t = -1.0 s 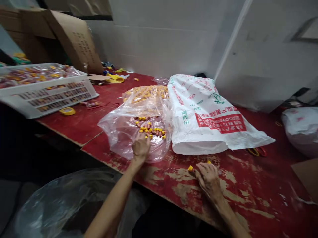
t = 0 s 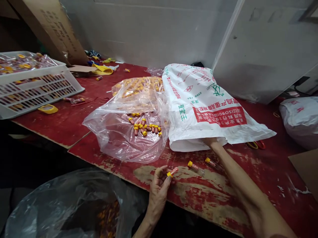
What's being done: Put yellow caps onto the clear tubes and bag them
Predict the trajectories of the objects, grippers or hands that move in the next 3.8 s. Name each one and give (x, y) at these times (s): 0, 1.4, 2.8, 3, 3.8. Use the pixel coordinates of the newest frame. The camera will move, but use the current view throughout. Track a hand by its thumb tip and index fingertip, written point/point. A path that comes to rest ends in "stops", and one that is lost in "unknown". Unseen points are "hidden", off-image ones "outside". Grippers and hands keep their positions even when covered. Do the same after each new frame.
clear tube with yellow cap: (172, 173) (194, 187) hidden hidden (240, 158)
clear tube with yellow cap: hidden hidden (145, 163) (156, 164) (187, 180)
left hand: (170, 175)/(167, 167) (192, 188)/(195, 186) (141, 161)/(140, 161) (154, 168)/(150, 162) (188, 187)/(182, 178)

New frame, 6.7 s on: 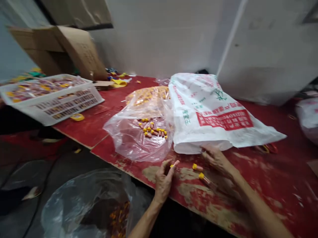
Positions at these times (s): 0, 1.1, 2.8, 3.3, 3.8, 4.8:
clear tube with yellow cap: (174, 165) (239, 162) hidden hidden (235, 158) hidden
clear tube with yellow cap: hidden hidden hidden hidden (185, 173) (204, 185)
left hand: (178, 166)/(177, 162) (148, 137)/(153, 134) unknown
right hand: (202, 152)/(199, 148) (239, 162)/(236, 158) unknown

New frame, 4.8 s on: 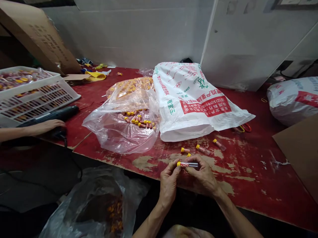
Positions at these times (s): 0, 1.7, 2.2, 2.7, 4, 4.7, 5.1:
clear tube with yellow cap: (187, 165) (188, 168) (182, 163) (176, 159) (203, 174) (214, 172) (219, 171)
left hand: (181, 166)/(180, 160) (188, 171)/(192, 168) unknown

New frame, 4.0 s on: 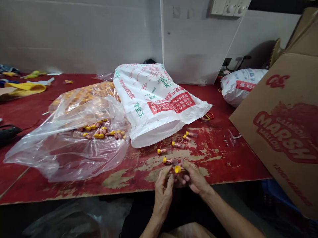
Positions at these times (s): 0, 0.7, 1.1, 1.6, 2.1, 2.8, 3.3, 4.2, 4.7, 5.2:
clear tube with yellow cap: (178, 145) (178, 145) (178, 145) (178, 145) (178, 145) (178, 145) (178, 145) (175, 136) (170, 146) (163, 157)
clear tube with yellow cap: (170, 161) (170, 161) (170, 161) (182, 145) (171, 154) (151, 171) hidden hidden hidden hidden
clear tube with yellow cap: (179, 170) (189, 164) (193, 161) (163, 174) (162, 176) (145, 176) (155, 176) (154, 175) (152, 176) (155, 172)
left hand: (173, 176)/(173, 167) (166, 165)/(166, 159) (171, 162)/(171, 161) (161, 164)/(161, 162) (162, 164)/(164, 162) (147, 167)/(147, 161) (155, 167)/(155, 160) (153, 166)/(153, 165) (151, 169)/(155, 162) (153, 164)/(156, 158)
right hand: (183, 161)/(177, 168) (196, 160)/(199, 166) (191, 159)/(190, 162) (183, 146)/(184, 144) (190, 159)/(193, 164) (162, 153)/(160, 148) unknown

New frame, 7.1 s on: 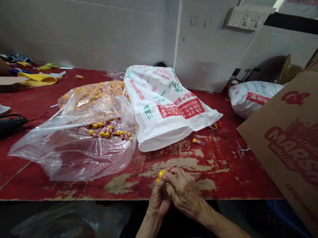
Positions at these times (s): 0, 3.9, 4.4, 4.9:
yellow cap with pink insert: hidden (116, 146) (131, 155) (148, 165)
left hand: (166, 177)/(166, 172) (119, 145)/(117, 142) unknown

